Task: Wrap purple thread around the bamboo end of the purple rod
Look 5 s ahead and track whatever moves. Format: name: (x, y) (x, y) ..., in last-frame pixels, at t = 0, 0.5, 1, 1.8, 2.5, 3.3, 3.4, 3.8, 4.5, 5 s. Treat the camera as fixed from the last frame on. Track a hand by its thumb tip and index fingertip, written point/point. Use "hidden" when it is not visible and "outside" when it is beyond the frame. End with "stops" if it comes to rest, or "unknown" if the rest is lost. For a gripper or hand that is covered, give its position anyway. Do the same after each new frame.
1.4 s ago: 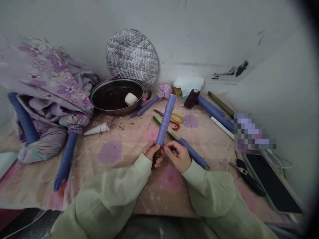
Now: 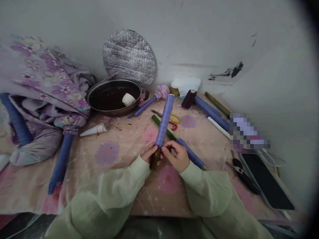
left hand: (159, 147)/(163, 144) (162, 150)/(159, 142) (161, 149)/(161, 142) (156, 144)/(161, 142) (161, 149)/(161, 142) (163, 152)/(161, 145) (163, 152)/(161, 144) (160, 148)/(161, 141) (165, 153)/(161, 146) (161, 149)/(161, 142)

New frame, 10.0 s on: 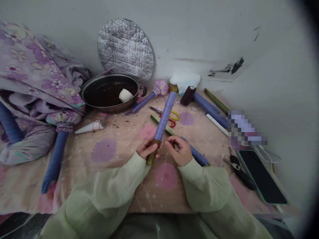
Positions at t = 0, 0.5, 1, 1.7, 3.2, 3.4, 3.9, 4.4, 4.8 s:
bamboo rod wrapped in purple thread: (161, 128) (160, 127) (159, 129) (160, 129) (156, 126) (157, 125) (157, 125) (156, 123) (159, 127)
left hand: (157, 146)/(158, 141) (156, 144)/(159, 140) (160, 148)/(155, 141) (157, 144)/(160, 141) (156, 144)/(157, 138) (156, 144)/(156, 138) (158, 145)/(154, 137) (152, 140)/(153, 142) (157, 143)/(155, 139)

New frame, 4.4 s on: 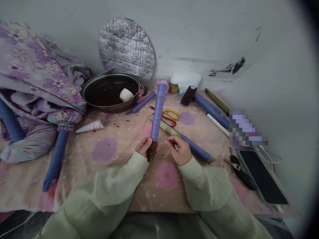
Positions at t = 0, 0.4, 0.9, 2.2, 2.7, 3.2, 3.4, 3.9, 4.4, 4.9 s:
bamboo rod wrapped in purple thread: (157, 123) (159, 126) (161, 128) (161, 133) (164, 133) (160, 132) (160, 133) (159, 129) (158, 129) (159, 131)
left hand: (153, 140)/(153, 142) (157, 143)/(155, 139) (161, 146)/(156, 139) (157, 141)/(159, 141) (164, 151)/(158, 138) (157, 143)/(159, 141) (158, 143)/(158, 137) (157, 142)/(158, 140) (159, 144)/(155, 139) (161, 146)/(157, 143)

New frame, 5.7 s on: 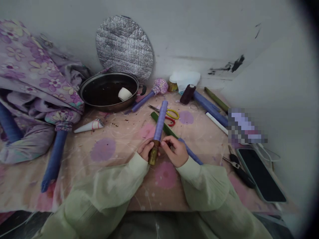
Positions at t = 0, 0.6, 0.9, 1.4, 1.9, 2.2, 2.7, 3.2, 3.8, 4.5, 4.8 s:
bamboo rod wrapped in purple thread: (159, 133) (159, 131) (159, 131) (158, 131) (158, 129) (156, 131) (157, 130) (159, 129) (155, 124) (156, 127) (159, 127)
left hand: (156, 142)/(157, 140) (157, 145)/(157, 142) (161, 148)/(157, 139) (157, 145)/(154, 136) (154, 142)/(154, 136) (153, 142)/(154, 134) (156, 144)/(155, 139) (157, 144)/(159, 138) (156, 143)/(156, 136) (160, 147)/(154, 136) (159, 146)/(157, 136)

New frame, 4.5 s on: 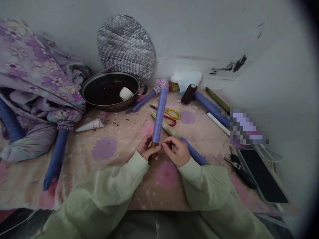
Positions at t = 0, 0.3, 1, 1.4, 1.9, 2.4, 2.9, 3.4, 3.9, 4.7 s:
bamboo rod wrapped in purple thread: (158, 126) (161, 127) (159, 127) (158, 127) (158, 129) (159, 128) (159, 128) (157, 129) (159, 128) (164, 128)
left hand: (161, 147)/(156, 136) (160, 145)/(158, 136) (157, 143)/(158, 139) (155, 141)/(159, 139) (161, 146)/(156, 137) (158, 145)/(158, 135) (158, 144)/(160, 137) (156, 143)/(160, 137) (158, 144)/(160, 134) (159, 144)/(160, 133)

